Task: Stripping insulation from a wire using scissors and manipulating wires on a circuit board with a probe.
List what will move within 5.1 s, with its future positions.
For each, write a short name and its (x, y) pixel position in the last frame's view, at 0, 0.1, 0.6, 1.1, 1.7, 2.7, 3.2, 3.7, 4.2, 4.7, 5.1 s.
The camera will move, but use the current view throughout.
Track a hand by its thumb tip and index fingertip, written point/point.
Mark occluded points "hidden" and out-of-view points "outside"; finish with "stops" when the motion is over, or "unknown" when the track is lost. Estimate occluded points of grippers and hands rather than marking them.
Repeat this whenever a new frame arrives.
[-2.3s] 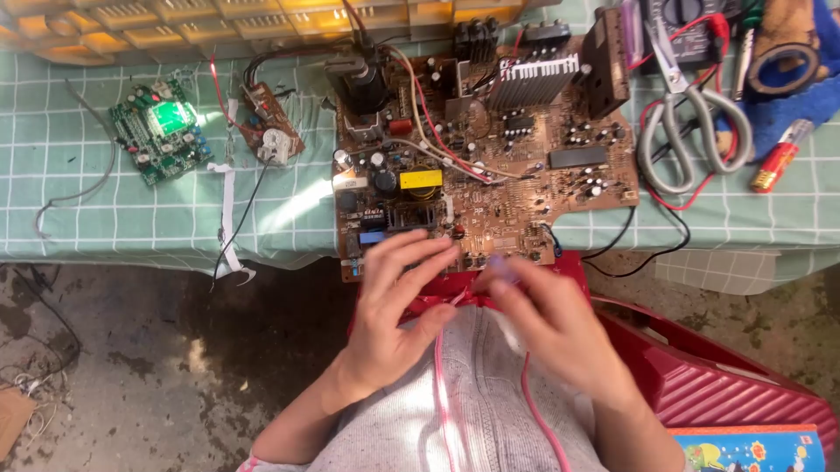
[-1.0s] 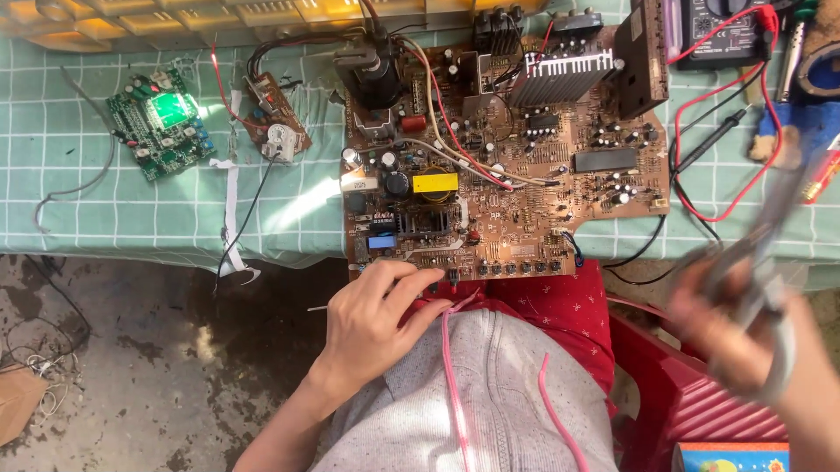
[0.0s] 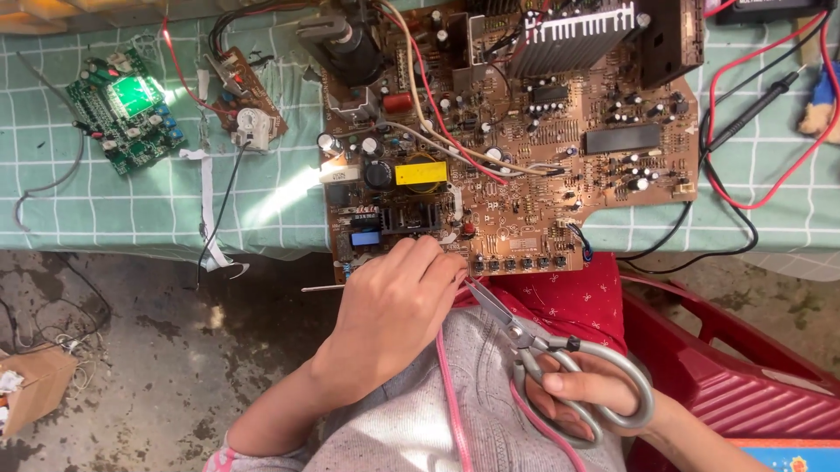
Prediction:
grey-handled metal scissors: (545, 346) (547, 346) (552, 335) (543, 337) (577, 333) (547, 320) (544, 345) (530, 328) (556, 333) (549, 330) (544, 329)
clear and red tester screwdriver (probe): (333, 287) (334, 288) (339, 288) (341, 285) (332, 289) (330, 286) (330, 287) (326, 290) (328, 289) (377, 337) (355, 338)
left hand: (458, 275)/(454, 267) (462, 272)/(458, 266) (462, 276)/(462, 269) (462, 281)/(464, 272) (466, 290)/(455, 261) (464, 291)/(456, 262) (463, 292)/(455, 264) (460, 294)/(448, 264) (453, 299)/(443, 268) (429, 320)/(420, 314) (393, 343)/(401, 360)
right hand: (540, 380)/(547, 410) (541, 378)/(547, 409) (535, 369)/(543, 403) (524, 374)/(550, 399) (548, 400)/(556, 399) (584, 311)/(566, 375) (530, 374)/(548, 399) (519, 372)/(551, 344) (569, 354)/(567, 385) (576, 334)/(562, 391) (595, 326)/(568, 389)

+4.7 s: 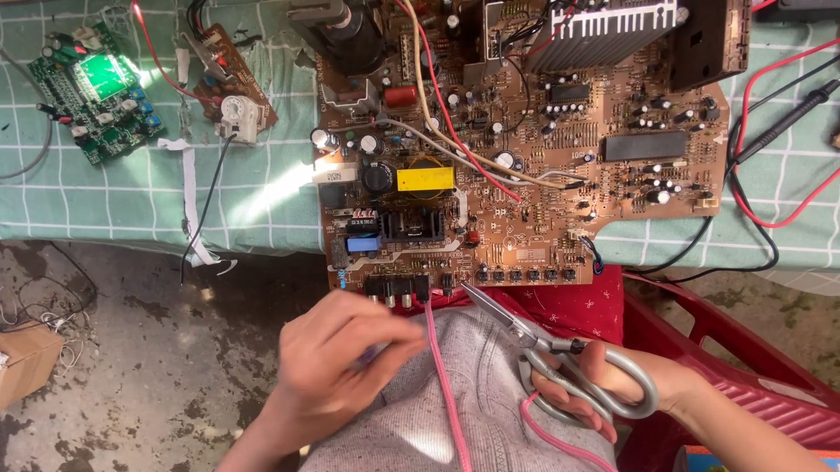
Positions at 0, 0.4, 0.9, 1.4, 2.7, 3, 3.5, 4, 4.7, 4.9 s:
grey-handled metal scissors: (553, 349) (546, 343) (542, 348) (539, 354) (526, 362) (525, 359) (533, 358) (531, 360) (525, 359) (524, 358)
clear and red tester screwdriver (probe): (369, 354) (346, 339) (373, 325) (375, 327) (377, 330) stops
left hand: (425, 336)/(415, 330) (386, 346)/(393, 362) (371, 271)/(383, 258) (382, 268)/(393, 265) (391, 291)/(369, 286) (389, 272)/(391, 282) (383, 276)/(402, 276) (386, 282)/(390, 279) (382, 265)/(385, 279) (381, 265)/(387, 280)
right hand: (578, 348)/(558, 401) (598, 339)/(564, 399) (581, 350)/(557, 408) (585, 359)/(556, 412) (577, 363)/(534, 420) (571, 361)/(538, 420) (559, 365)/(509, 398) (581, 360)/(536, 419) (557, 367)/(535, 415) (547, 364)/(549, 424)

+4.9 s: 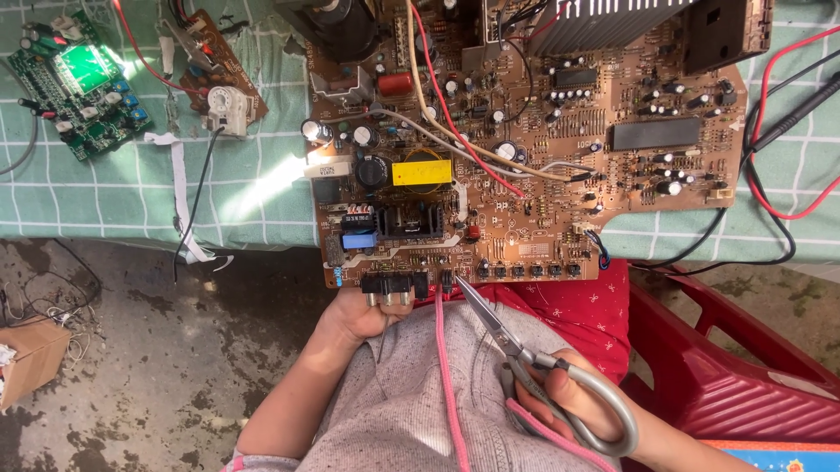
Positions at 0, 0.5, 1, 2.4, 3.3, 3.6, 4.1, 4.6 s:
grey-handled metal scissors: (532, 359) (539, 342) (555, 325) (557, 329) (558, 325) (558, 325) (562, 323) (564, 335)
left hand: (384, 260)/(390, 275) (390, 265)/(384, 276) (400, 283)/(385, 282) (409, 300)/(389, 292) (404, 289)/(396, 290) stops
right hand: (556, 367)/(557, 426) (520, 387)/(551, 363) (547, 348)/(604, 341) (596, 321)/(615, 346) (587, 317)/(615, 353) (562, 331)/(611, 335) (562, 331)/(621, 336) (555, 358)/(618, 357)

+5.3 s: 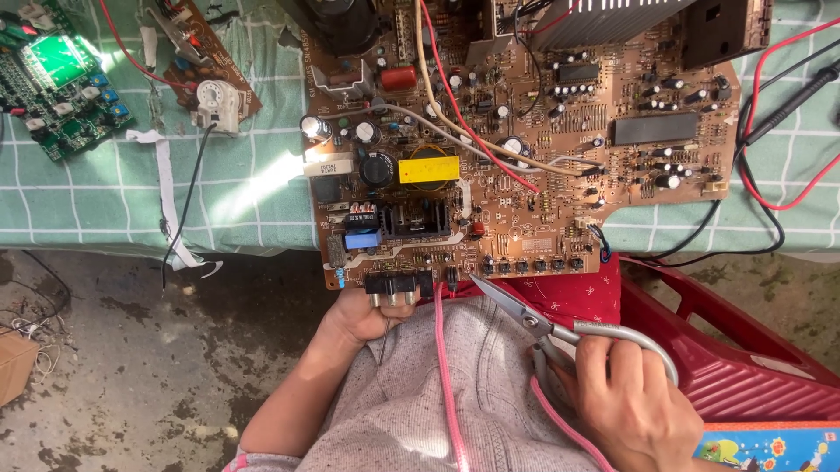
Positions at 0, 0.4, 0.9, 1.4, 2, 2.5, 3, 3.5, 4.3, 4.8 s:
grey-handled metal scissors: (556, 336) (557, 331) (556, 324) (561, 324) stops
right hand: (584, 336)/(608, 355) (558, 341)/(600, 347) (543, 357)/(587, 344) (537, 347)/(611, 342) (565, 340)/(621, 334) (585, 326)/(623, 333) (618, 310)/(624, 335) (567, 325)/(617, 327) (601, 307)/(618, 327) (594, 312)/(622, 342)

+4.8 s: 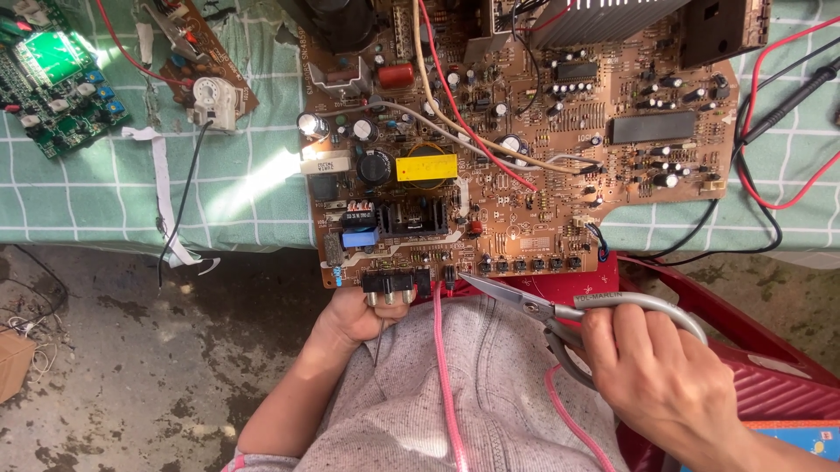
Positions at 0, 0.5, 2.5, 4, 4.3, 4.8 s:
grey-handled metal scissors: (560, 317) (601, 335) (825, 84) stops
clear and red tester screwdriver (probe): (379, 334) (366, 328) (572, 344) (542, 351) (559, 331) (552, 326)
left hand: (397, 301)/(376, 292) (362, 256)/(353, 279) (393, 434)/(406, 429) unknown
right hand: (591, 308)/(620, 338) (576, 365)/(615, 332) (532, 309)/(534, 301) (505, 302)/(509, 294) (504, 305)/(516, 284) (517, 290)/(518, 286)

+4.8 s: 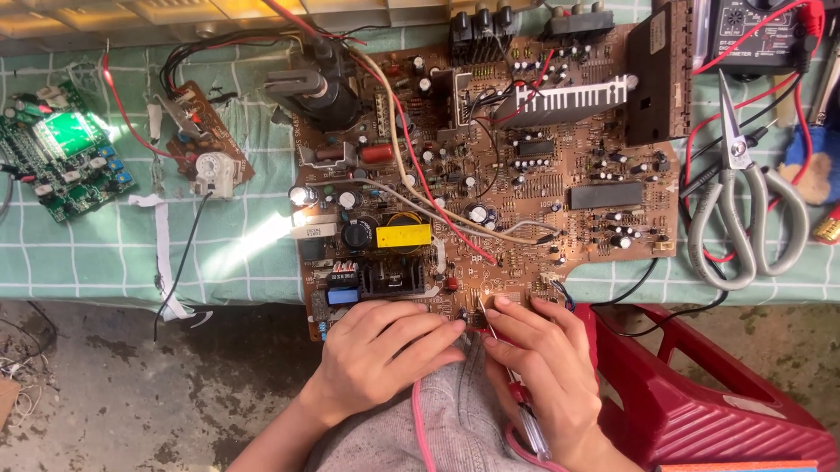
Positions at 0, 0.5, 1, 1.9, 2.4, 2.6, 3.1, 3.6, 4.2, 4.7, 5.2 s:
clear and red tester screwdriver (probe): (516, 387) (518, 387) (531, 382) (541, 377) (531, 380) (531, 381) (536, 381) (531, 378) (530, 380) (522, 380) (513, 377)
left hand: (465, 351)/(457, 325) (459, 338)/(459, 319) (459, 338)/(455, 322) (458, 337)/(454, 320) (457, 334)/(453, 319) stops
right hand: (485, 352)/(486, 349) (483, 347)/(495, 354) (492, 339)/(504, 355) (494, 338)/(505, 346) (491, 339)/(506, 359) (491, 337)/(505, 359) (496, 336)/(508, 347) (492, 336)/(503, 347) (492, 337)/(505, 352) (483, 333)/(497, 349) (476, 327)/(489, 343)

